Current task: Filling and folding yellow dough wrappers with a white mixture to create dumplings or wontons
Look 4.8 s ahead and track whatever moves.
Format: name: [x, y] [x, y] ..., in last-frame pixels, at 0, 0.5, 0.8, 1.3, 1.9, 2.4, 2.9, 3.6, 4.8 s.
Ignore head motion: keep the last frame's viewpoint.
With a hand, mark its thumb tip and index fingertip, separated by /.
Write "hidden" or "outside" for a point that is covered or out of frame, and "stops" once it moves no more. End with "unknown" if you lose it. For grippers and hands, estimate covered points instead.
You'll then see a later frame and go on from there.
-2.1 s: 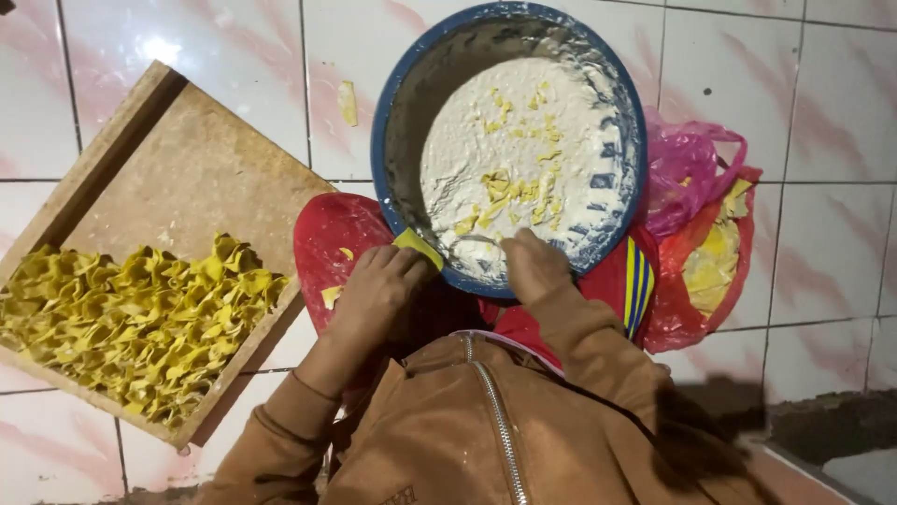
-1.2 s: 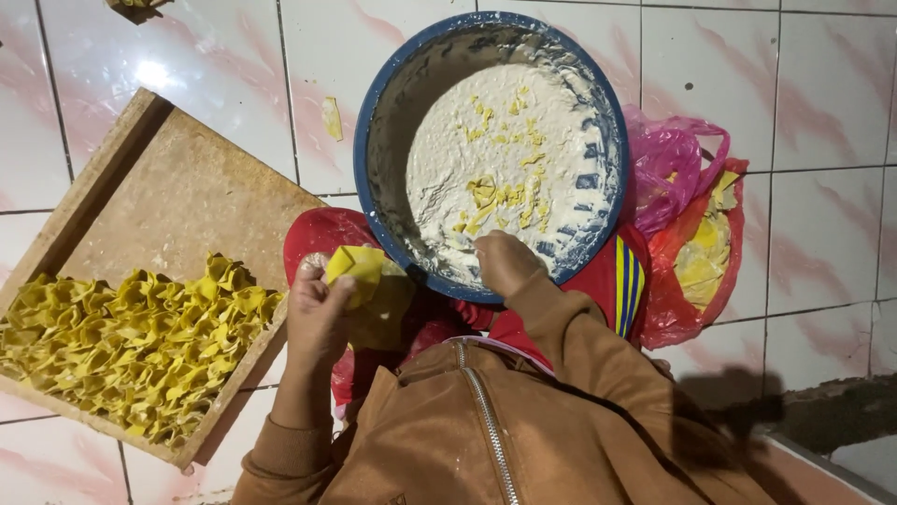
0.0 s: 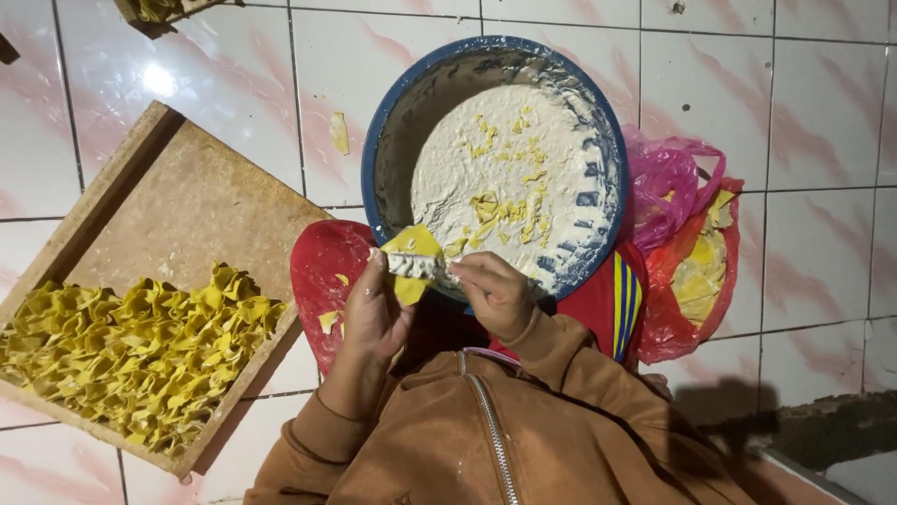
metal fork: [437, 268] [456, 261] [457, 234] [446, 251] [425, 270] [424, 284] [439, 274] [465, 252] [449, 265]
yellow dough wrapper: [412, 262] [379, 261] [357, 256] [371, 259] [402, 270] [413, 291] [423, 285] [434, 280] [276, 291]
left hand: [378, 255]/[397, 250] [336, 258]/[353, 286] [326, 259]/[343, 281] [338, 257]/[354, 277] [367, 242]/[387, 270] [381, 264]/[400, 282] [407, 286]/[413, 273] [422, 279]/[421, 267] [281, 297]/[268, 298]
right hand: [462, 274]/[449, 268] [477, 262]/[465, 258] [479, 247]/[475, 246] [472, 255]/[461, 250] [438, 273]/[431, 263] [429, 283]/[424, 272] [433, 276]/[437, 267] [463, 273]/[463, 280] [452, 279]/[452, 283]

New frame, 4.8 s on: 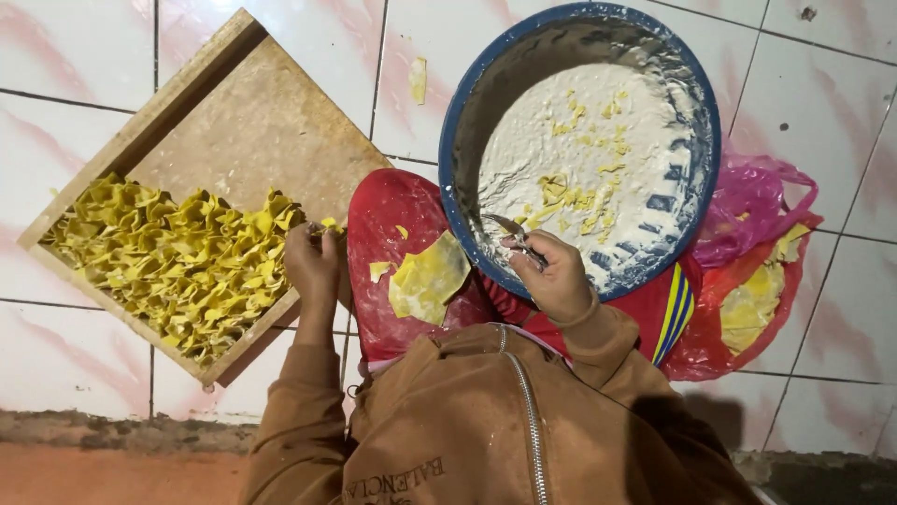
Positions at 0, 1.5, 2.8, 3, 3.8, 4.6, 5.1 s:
metal fork: [517, 237] [498, 226] [520, 230] [521, 230] [508, 229] stops
yellow dough wrapper: [432, 274] [450, 251] [498, 243] [494, 238] [485, 237] stops
left hand: [331, 234]/[319, 232] [454, 290]/[452, 279] [502, 266]/[493, 263] [495, 261]/[486, 264] [489, 263]/[485, 260] [484, 262]/[483, 260] [479, 264]/[481, 262]
right hand: [517, 252]/[516, 256] [510, 240]/[501, 231] [507, 245]/[510, 244] [504, 247]/[507, 237] [488, 257]/[494, 242] stops

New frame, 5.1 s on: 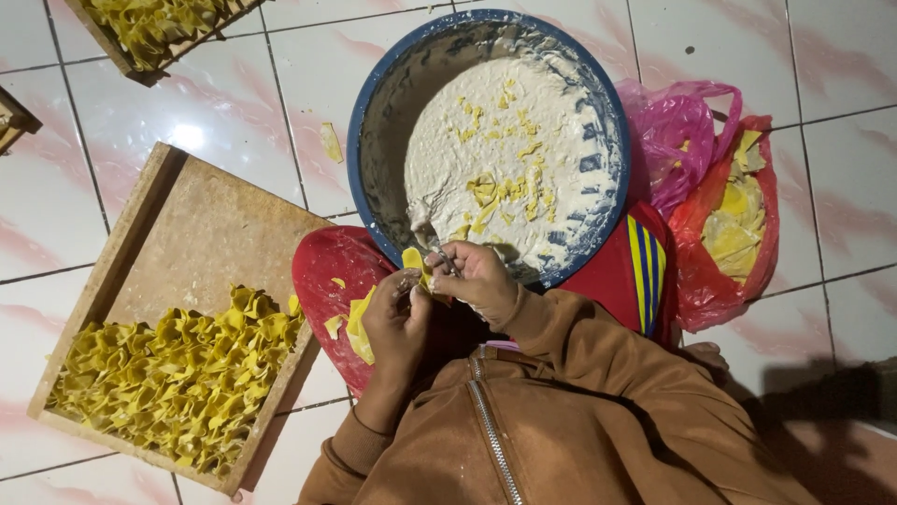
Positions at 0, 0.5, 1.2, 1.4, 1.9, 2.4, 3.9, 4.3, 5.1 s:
metal fork: [436, 251] [438, 250] [439, 247] [447, 250] [426, 242] [455, 244] [435, 262] [436, 278] [426, 288]
yellow dough wrapper: [416, 265] [422, 274] [417, 279] [414, 272] [414, 275] [343, 288] [340, 277] [378, 298] [411, 294]
yellow dough wrapper: hidden hidden hidden hidden [430, 268] [422, 269] [360, 320] stops
left hand: [418, 287]/[420, 284] [432, 287]/[421, 262] [402, 287]/[406, 289] [398, 281]/[403, 285] [432, 290]/[425, 269] [309, 297]/[324, 282] [306, 276]/[333, 290] [365, 280]/[376, 306] [400, 260]/[424, 296]
right hand: [427, 278]/[430, 262] [433, 269]/[435, 268] [436, 262]/[436, 260] [428, 264]/[430, 243] [423, 284]/[434, 279] [440, 262]/[446, 258] [473, 269]/[453, 260] [473, 274]/[460, 272] [417, 292]/[419, 281]

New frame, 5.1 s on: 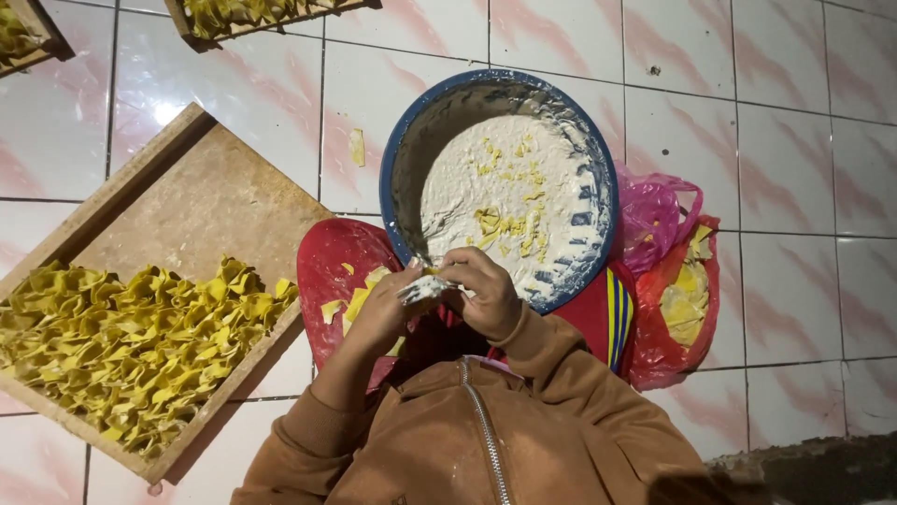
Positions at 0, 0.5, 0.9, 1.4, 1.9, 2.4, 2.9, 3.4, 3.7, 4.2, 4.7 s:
metal fork: [440, 283] [449, 280] [452, 290] [467, 258] [459, 266] [468, 249] [477, 253] [455, 240] [462, 245] [443, 249] [428, 265]
yellow dough wrapper: [425, 286] [422, 292] [433, 284] [439, 284] [441, 280] [276, 276] [284, 281] stops
yellow dough wrapper: [370, 295] [370, 295] [370, 295] [370, 295] [370, 295] [370, 295] [370, 295] [370, 295] [411, 259] [390, 265] [406, 250]
left hand: [419, 254]/[432, 293] [399, 258]/[425, 254] [429, 287]/[432, 277] [423, 283]/[426, 272] [437, 289]/[438, 274] [284, 266]/[278, 269] [300, 290]/[298, 290] [374, 306]/[386, 292] [382, 318]/[380, 305] [352, 284]/[361, 265] [367, 249]/[391, 241]
right hand: [432, 285]/[434, 275] [444, 277]/[445, 275] [436, 289]/[440, 287] [466, 277]/[463, 281] [449, 280]/[454, 280] [463, 269]/[458, 266] [493, 265]/[484, 256] [471, 258]/[462, 251] [479, 261]/[473, 257] [454, 264]/[444, 258] [448, 272]/[436, 260]

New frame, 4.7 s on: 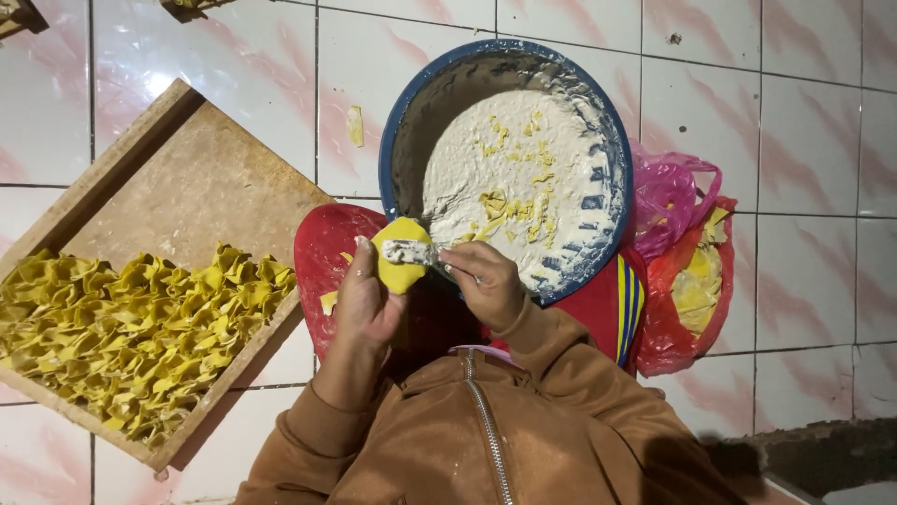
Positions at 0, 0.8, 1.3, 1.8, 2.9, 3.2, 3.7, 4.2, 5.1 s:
metal fork: [429, 257] [428, 274] [437, 260] [441, 258] [472, 246] [478, 238] [477, 244] [464, 247] [454, 235]
yellow dough wrapper: [402, 254] [416, 279] [416, 279] [424, 272] [330, 255] [266, 249] [281, 276] stops
yellow dough wrapper: hidden hidden hidden hidden [378, 307] [378, 307] [378, 307] [378, 307] [387, 281]
left hand: [366, 239]/[390, 230] [397, 232]/[420, 292] [401, 280]/[411, 267] [407, 274]/[407, 261] [329, 269]/[328, 261] [258, 250]/[247, 253] [277, 271]/[271, 270] [390, 350]/[395, 343] [388, 298]/[392, 302]
right hand: [451, 263]/[438, 252] [424, 276]/[424, 262] [433, 262]/[437, 257] [441, 267]/[442, 256] [465, 258]/[459, 259] [478, 254]/[478, 258] [498, 253]/[489, 245] [472, 252]/[467, 255] [455, 248]/[459, 242]

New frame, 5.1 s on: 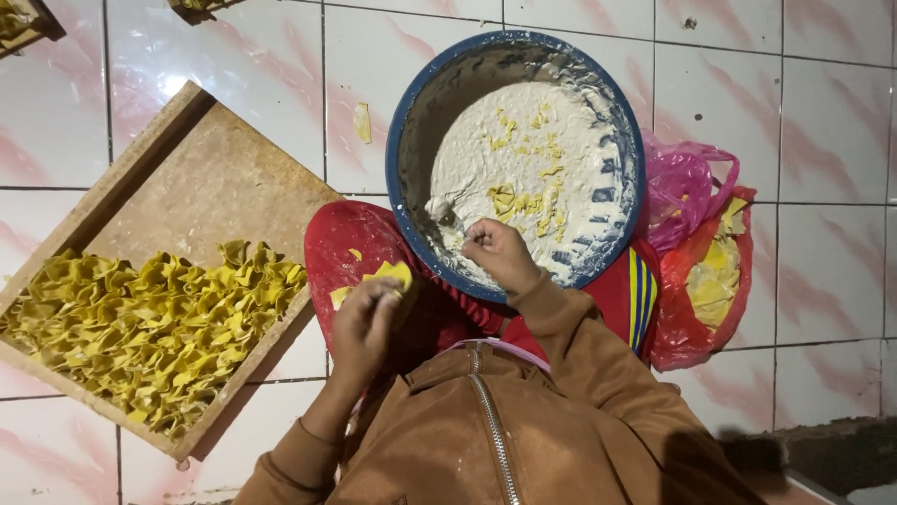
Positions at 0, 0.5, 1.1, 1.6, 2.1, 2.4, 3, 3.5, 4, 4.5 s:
metal fork: [460, 230] [456, 244] [467, 254] [467, 254] [459, 252] [456, 250] [449, 247] [466, 252] stops
yellow dough wrapper: [392, 278] [424, 261] [447, 255] [447, 265] [441, 268] [439, 266] [435, 271] [428, 258] [406, 261] [339, 260]
left hand: [394, 295]/[397, 298] [398, 255]/[399, 252] [437, 279]/[442, 270] [445, 292]/[452, 286] [434, 276]/[436, 270] [433, 277]/[434, 271] [428, 273]/[428, 273] [416, 273]/[419, 270] [380, 252]/[410, 284] [304, 261]/[323, 243]
right hand: [460, 244]/[465, 238] [450, 259]/[456, 259] [458, 237]/[459, 252] [457, 253]/[458, 258] [446, 268]/[448, 274] [445, 267]/[443, 269] [431, 268]/[431, 273] [438, 261]/[446, 261] [434, 266]/[448, 259] [433, 268]/[438, 256]

